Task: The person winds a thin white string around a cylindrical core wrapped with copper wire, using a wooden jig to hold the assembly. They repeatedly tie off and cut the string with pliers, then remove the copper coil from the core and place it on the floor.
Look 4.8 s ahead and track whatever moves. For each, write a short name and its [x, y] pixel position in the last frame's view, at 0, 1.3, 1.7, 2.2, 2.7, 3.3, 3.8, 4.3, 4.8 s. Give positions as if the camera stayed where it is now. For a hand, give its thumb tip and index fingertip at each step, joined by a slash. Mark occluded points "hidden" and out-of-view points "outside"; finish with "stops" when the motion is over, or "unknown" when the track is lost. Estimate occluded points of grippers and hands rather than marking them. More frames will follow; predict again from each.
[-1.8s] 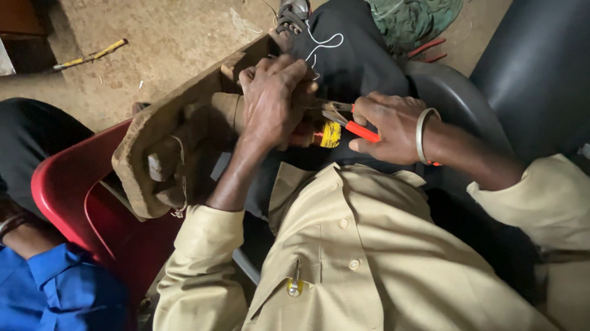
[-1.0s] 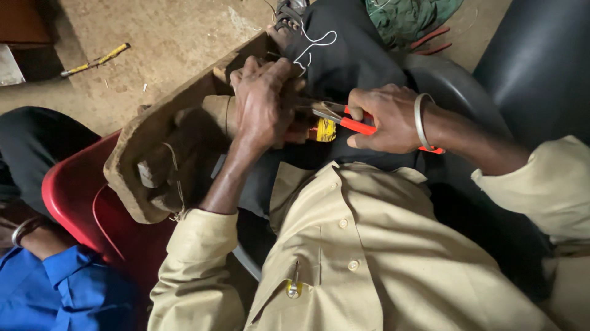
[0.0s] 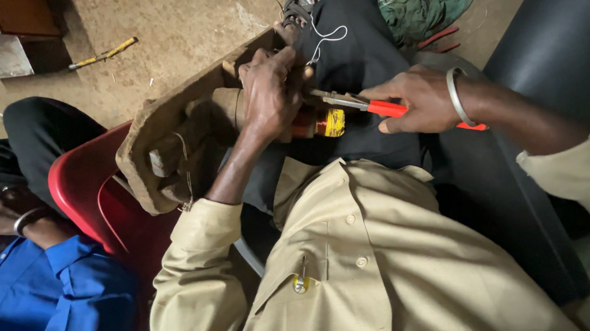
orange-handled cutting pliers: [371, 107] hidden hidden [469, 171] stops
copper wire coil: [309, 122] [327, 115] [328, 114] [324, 106] [323, 114] [336, 124] [337, 126] [331, 126] [325, 127]
thin white string: [325, 38] [322, 43] [329, 58] [319, 60] [318, 58] [315, 52] [315, 53] [311, 51] [309, 52]
left hand: [309, 71]/[298, 71] [316, 108]/[310, 88] [305, 119]/[303, 105] [273, 105]/[270, 85] [281, 105]/[277, 97] [312, 115]/[318, 107] [305, 107]/[309, 103] [316, 110]/[310, 109] [316, 109]/[311, 105]
right hand: [386, 132]/[368, 94] [385, 119]/[385, 78] [328, 112]/[323, 104] [336, 109]/[340, 109] [329, 110]/[317, 100] [327, 123]/[302, 112] [329, 124]/[310, 119] [331, 112]/[312, 109] [325, 120]/[307, 112]

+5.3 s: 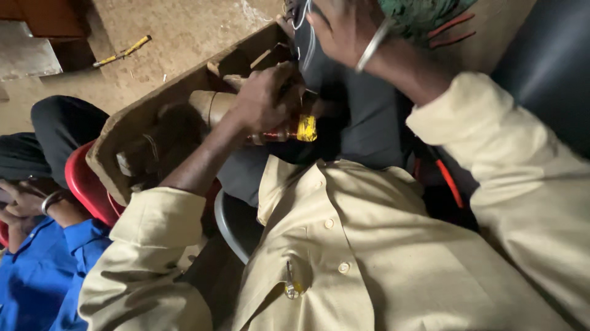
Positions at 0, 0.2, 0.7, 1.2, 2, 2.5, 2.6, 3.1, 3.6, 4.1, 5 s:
thin white string: [307, 32] [307, 27] [306, 33] [305, 44] [302, 45] [299, 44] [300, 44] [302, 46] [301, 45] [292, 47] [290, 45]
left hand: [301, 89]/[298, 83] [297, 94]/[297, 82] [286, 100]/[273, 93] [302, 108]/[303, 103] [292, 97]/[286, 95] [293, 101]/[290, 100] [291, 103]/[288, 100] [295, 104]/[303, 92] [294, 105]/[291, 103] [292, 101]/[287, 103] [289, 101]/[289, 94]
right hand: [305, 24]/[309, 3] [316, 102]/[318, 83] [323, 96]/[320, 87] [315, 101]/[321, 96] [300, 102]/[297, 77] [312, 99]/[313, 86] [315, 98]/[319, 85] [308, 93]/[300, 84] [311, 101]/[309, 82] [320, 103]/[321, 88] [300, 103]/[301, 77]

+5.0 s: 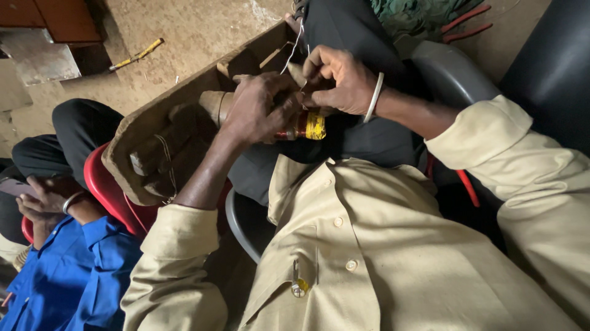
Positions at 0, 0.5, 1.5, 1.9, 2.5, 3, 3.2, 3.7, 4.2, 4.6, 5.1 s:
orange-handled cutting pliers: [463, 183] [463, 183] [463, 183] [463, 183] [463, 183] [460, 166] [470, 160] [508, 138] [503, 107] [482, 120] [395, 126]
wooden winding jig with stepped core: [201, 114] [201, 114] [201, 114] [201, 114] [201, 114] [208, 120] [208, 117] [215, 113] [206, 120] stops
copper wire coil: [295, 128] [295, 128] [295, 128] [295, 128] [295, 128] [306, 126] [293, 122] [266, 112] [299, 123] [308, 126] [304, 127]
thin white string: [297, 44] [298, 46] [299, 51] [297, 49] [289, 49] [289, 49] [289, 49] [289, 49] [289, 49] [289, 49] [306, 55]
left hand: [296, 100]/[296, 93] [297, 106]/[298, 93] [303, 117]/[298, 116] [290, 84]/[278, 70] [277, 73]/[237, 29] [320, 102]/[295, 84] [332, 102]/[310, 82] [350, 103]/[314, 82] [304, 83]/[296, 76] [321, 89]/[304, 82] [320, 81]/[317, 83]
right hand: [308, 102]/[308, 76] [317, 106]/[317, 93] [321, 95]/[326, 82] [308, 89]/[312, 94] [349, 69]/[352, 64] [466, 175]/[471, 159] [462, 170]/[468, 156] [489, 163]/[480, 157] [506, 143]/[485, 119] [470, 160]/[459, 142] [417, 156]/[414, 100]

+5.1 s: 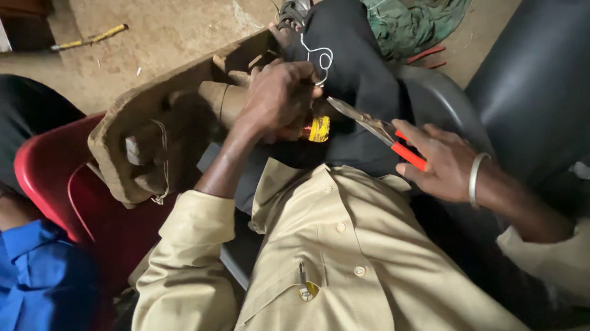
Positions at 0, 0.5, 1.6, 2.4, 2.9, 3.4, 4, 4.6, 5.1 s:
orange-handled cutting pliers: [387, 138] [381, 127] [509, 35] [392, 57] stops
wooden winding jig with stepped core: [195, 112] [201, 116] [190, 119] [154, 68] [156, 48] [153, 37] [145, 29] [151, 23] [139, 39]
copper wire coil: [302, 131] [304, 125] [290, 119] [257, 71] [257, 62] [260, 57] [244, 62] [254, 51] [238, 93]
thin white string: [322, 60] [313, 56] [315, 33] stops
short metal pipe: [335, 111] [335, 111] [335, 111] [324, 63] hidden hidden hidden hidden [348, 26]
left hand: [315, 89]/[312, 91] [325, 86]/[317, 84] [283, 117]/[267, 91] [218, 34]/[222, 25] [226, 18]/[227, 18] [219, 7]/[214, 12] [208, 6]/[201, 7] outside [212, 19]/[204, 21]
right hand: [399, 168]/[398, 117] [395, 153]/[383, 110] [531, 5]/[495, 16] [315, 68]/[306, 45] [293, 57]/[300, 17] [294, 51]/[294, 20] [292, 67]/[278, 30] [294, 52]/[303, 28] [330, 25]/[329, 16]

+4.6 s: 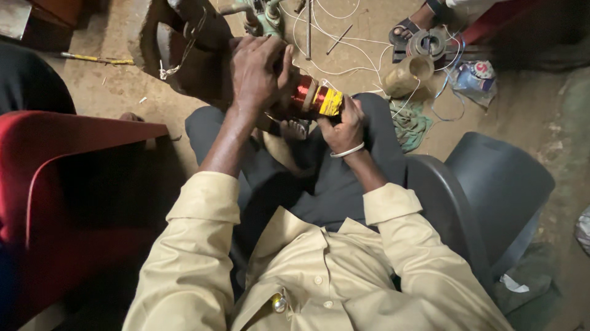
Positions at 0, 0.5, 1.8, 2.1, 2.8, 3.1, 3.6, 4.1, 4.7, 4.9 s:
wooden winding jig with stepped core: [217, 55] [206, 60] [216, 90] [217, 96] [222, 99] [209, 91] [214, 84] [222, 85] stops
copper wire coil: [308, 95] [295, 116] [299, 132] [295, 134] [316, 144] [313, 143] [308, 136] [323, 138] stops
short metal pipe: hidden [371, 106] [318, 109] [319, 112] [331, 118] [343, 124] [343, 119] [340, 116] [343, 118] [347, 120]
left hand: [290, 48]/[282, 48] [282, 64]/[273, 64] [292, 152]/[283, 114] [313, 171]/[274, 147] [305, 184]/[304, 148] [312, 81]/[303, 59] [282, 94]/[267, 89] [338, 192]/[309, 143] [339, 197]/[317, 143] [339, 192]/[317, 140]
right hand: [320, 115]/[334, 99] [354, 103]/[354, 97] [303, 119]/[306, 109] [305, 118]/[307, 110] [311, 118]/[311, 111] [326, 124]/[322, 120] [323, 125]/[327, 116] [315, 124]/[321, 114] [323, 120]/[327, 118] [323, 120]/[331, 118]

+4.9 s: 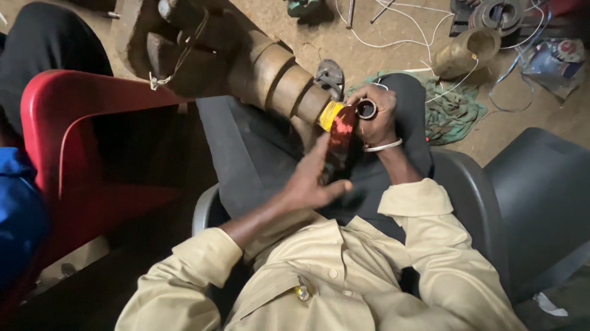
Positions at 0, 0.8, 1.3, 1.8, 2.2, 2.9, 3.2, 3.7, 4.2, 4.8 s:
copper wire coil: [343, 129] [353, 162] [437, 42] [359, 13] outside outside outside outside outside outside
short metal pipe: [366, 109] [374, 137] [485, 17] outside outside [376, 32] outside [370, 24] [422, 25] [425, 25]
left hand: [348, 185]/[332, 127] [331, 33]/[323, 5] [328, 13]/outside [350, 10]/outside outside outside outside outside outside outside/[355, 6]
right hand: [343, 105]/[352, 103] [363, 135]/[378, 142] [480, 17]/[485, 9] outside outside [338, 37]/[343, 38] outside [336, 22]/[348, 5] outside/[406, 1] outside/[401, 6]

